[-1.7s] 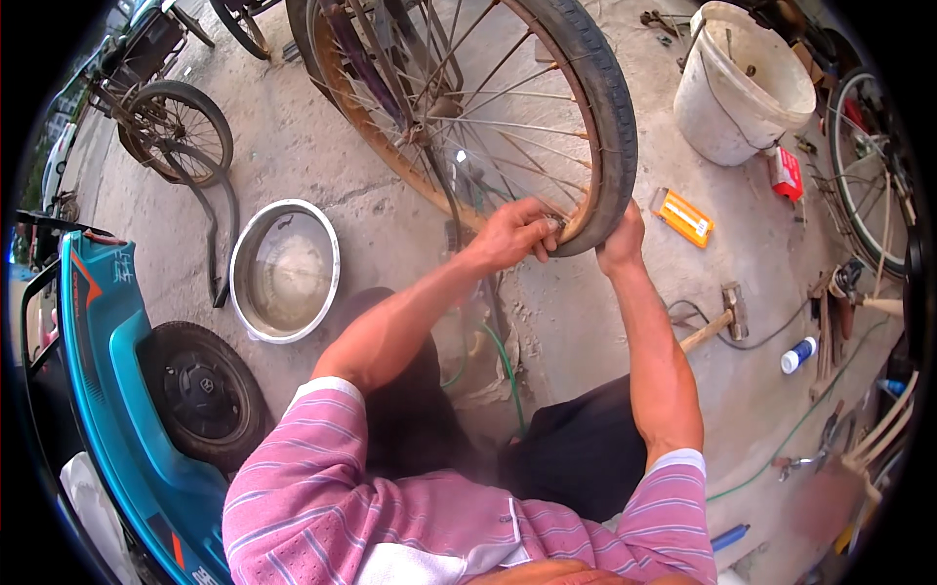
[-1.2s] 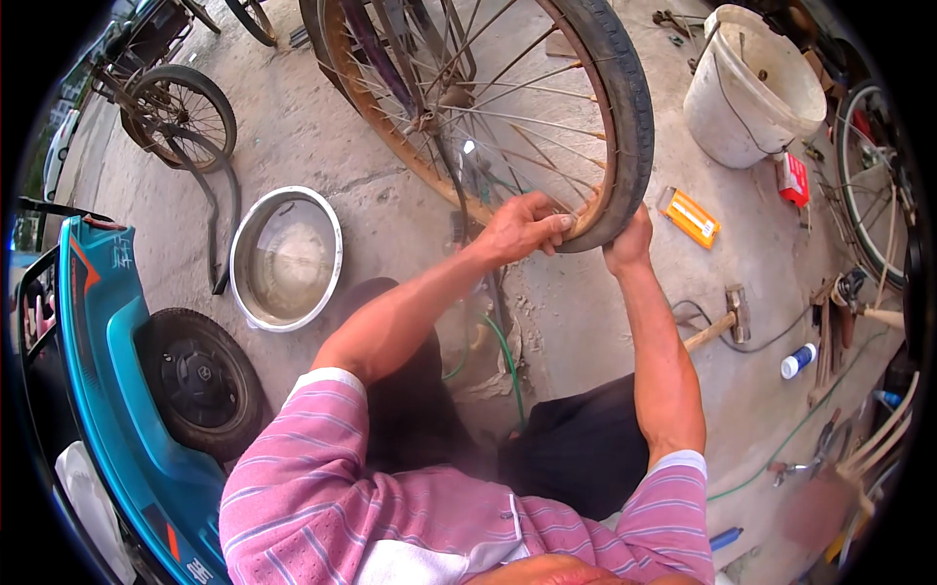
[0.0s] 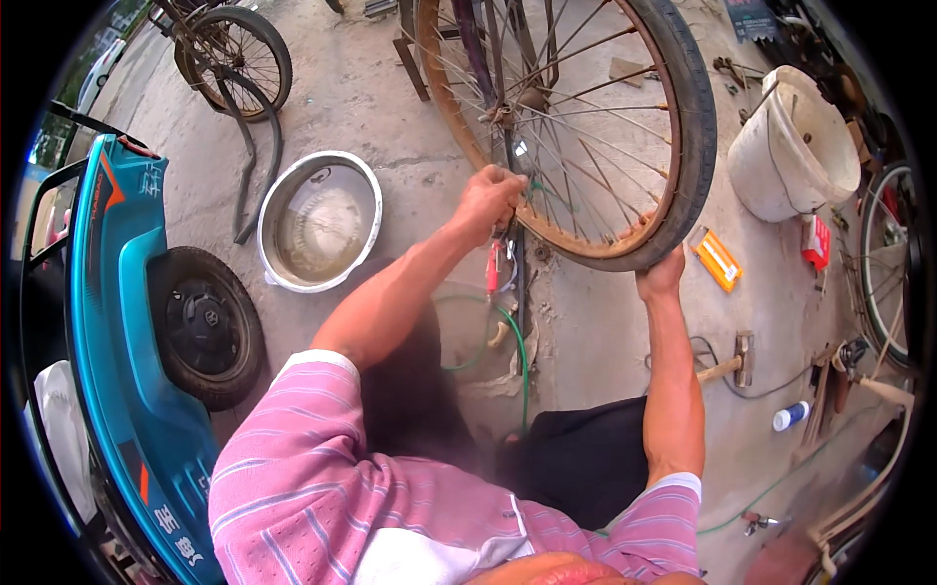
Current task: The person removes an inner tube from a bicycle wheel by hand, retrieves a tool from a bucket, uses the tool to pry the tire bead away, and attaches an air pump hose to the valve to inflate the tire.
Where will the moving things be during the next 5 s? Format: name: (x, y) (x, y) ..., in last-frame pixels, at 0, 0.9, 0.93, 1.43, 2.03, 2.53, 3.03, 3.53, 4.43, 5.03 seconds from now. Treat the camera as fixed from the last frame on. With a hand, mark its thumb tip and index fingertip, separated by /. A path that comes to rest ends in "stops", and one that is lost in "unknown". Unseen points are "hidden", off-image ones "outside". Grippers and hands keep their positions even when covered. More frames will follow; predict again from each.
rusty spoked wheel with black tire: (559, 114) (556, 119) (555, 119) (568, 123) (563, 119) (563, 131) (566, 135) (564, 133) (572, 138) (579, 142)
red tire inflator with gauge and hose: (495, 260) (491, 252) (489, 251) (487, 252) (483, 245) stops
left hand: (525, 181)/(520, 186) (420, 179)/(421, 192) (408, 181)/(410, 193) (462, 232)/(454, 240) (321, 251)/(316, 254) (439, 191)/(438, 196) (566, 281)/(574, 238) (556, 262)/(562, 221) (555, 268)/(555, 225) (553, 270)/(553, 227)
right hand: (664, 222)/(650, 205) (697, 222)/(663, 197) (694, 220)/(656, 196) (648, 229)/(651, 212) (618, 250)/(623, 234) (621, 249)/(623, 233) (619, 252)/(620, 231) (614, 256)/(616, 235) stops

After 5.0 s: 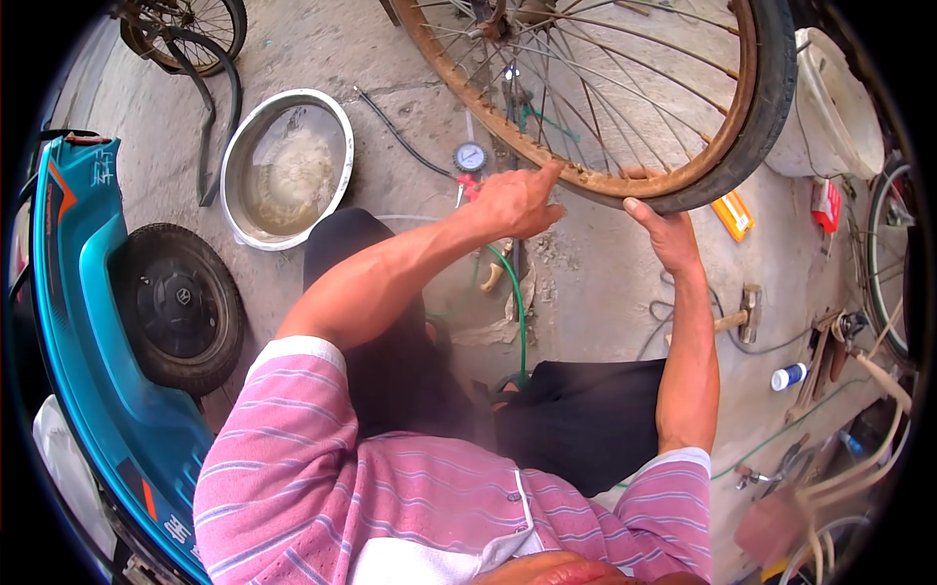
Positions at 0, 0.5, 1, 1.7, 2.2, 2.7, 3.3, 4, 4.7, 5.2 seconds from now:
rusty spoked wheel with black tire: (589, 66) (589, 65) (593, 66) (591, 67) (591, 71) (585, 69) (587, 69) (589, 74) (551, 9) (577, 11)
red tire inflator with gauge and hose: (468, 178) (468, 178) (468, 178) (468, 178) (473, 185) (488, 196) (495, 251) (494, 264) stops
left hand: (555, 210)/(555, 161) (565, 210)/(568, 155) (560, 242)/(563, 221) (488, 161)/(484, 158) (468, 209)/(454, 208) (471, 216)/(462, 211) (478, 275)/(465, 275) (471, 215)/(472, 211) (459, 192)/(456, 192) (538, 160)/(540, 161)
right hand: (627, 204)/(631, 172) (627, 203)/(628, 172) (627, 203)/(628, 172) (627, 202)/(629, 173) (626, 203)/(628, 173) (625, 202)/(628, 173) (628, 200)/(629, 171) (629, 203)/(631, 172) (607, 200)/(610, 172) (610, 202)/(613, 167)

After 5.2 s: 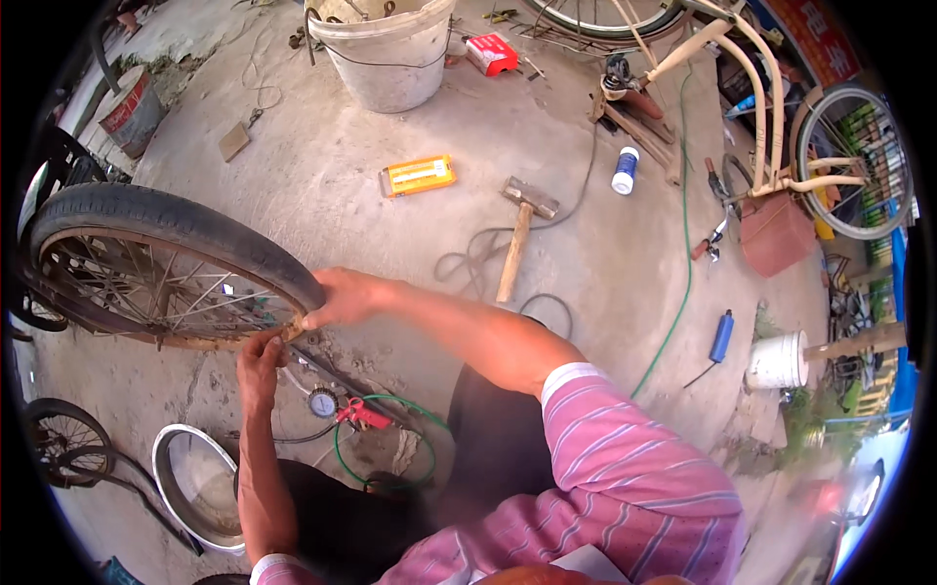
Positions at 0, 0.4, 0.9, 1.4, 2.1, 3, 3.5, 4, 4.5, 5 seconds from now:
left hand: (274, 342)/(279, 337) (279, 327)/(280, 322) (285, 324)/(291, 325) (286, 328)/(289, 317) (284, 329)/(290, 324) (284, 329)/(291, 316) (284, 332)/(289, 322) (286, 332)/(287, 327) (293, 332)/(292, 321) (296, 323)/(296, 315)

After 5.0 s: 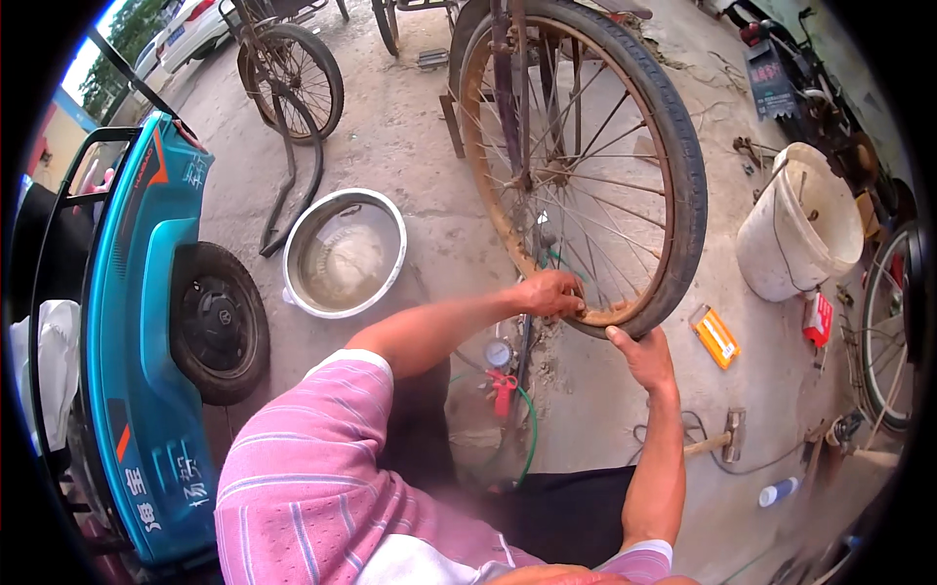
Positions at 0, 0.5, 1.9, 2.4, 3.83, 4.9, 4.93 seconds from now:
rusty spoked wheel with black tire: (578, 173) (584, 175) (583, 174) (584, 171) (582, 179) (586, 201) (589, 201)
left hand: (577, 305)/(580, 301) (580, 306)/(582, 306) (573, 309)/(585, 310) (580, 311)/(588, 308) (575, 308)/(576, 310) (570, 280)/(568, 279) (571, 281)/(569, 280)
right hand: (611, 332)/(618, 309) (614, 334)/(620, 313) (609, 337)/(614, 314) (612, 339)/(619, 315) (608, 336)/(613, 315) (677, 303)/(635, 292) (677, 303)/(640, 291)

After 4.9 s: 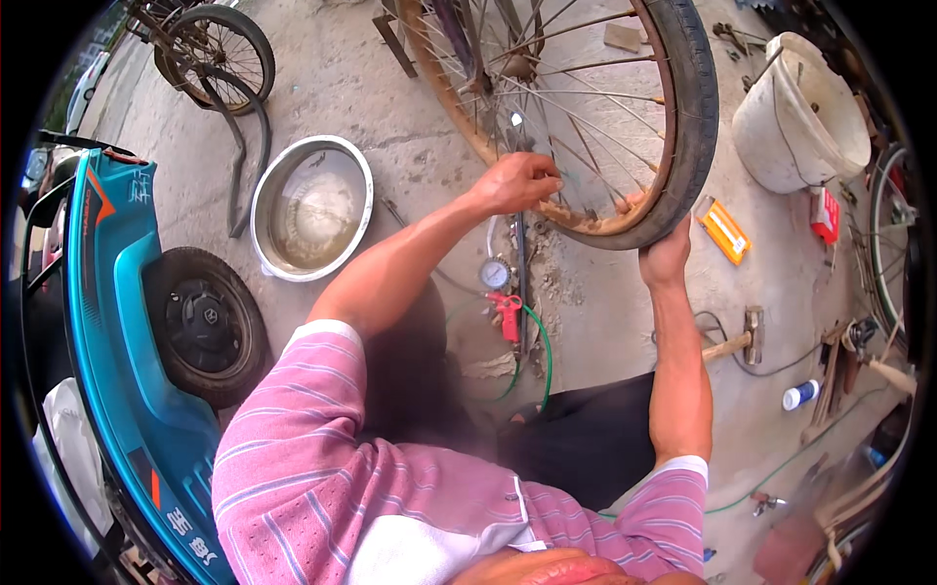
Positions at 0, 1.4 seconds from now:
rusty spoked wheel with black tire: (559, 94) (515, 35)
left hand: (556, 185)/(553, 184) (477, 261)/(478, 259)
right hand: (681, 198)/(637, 187) (565, 160)/(587, 130)

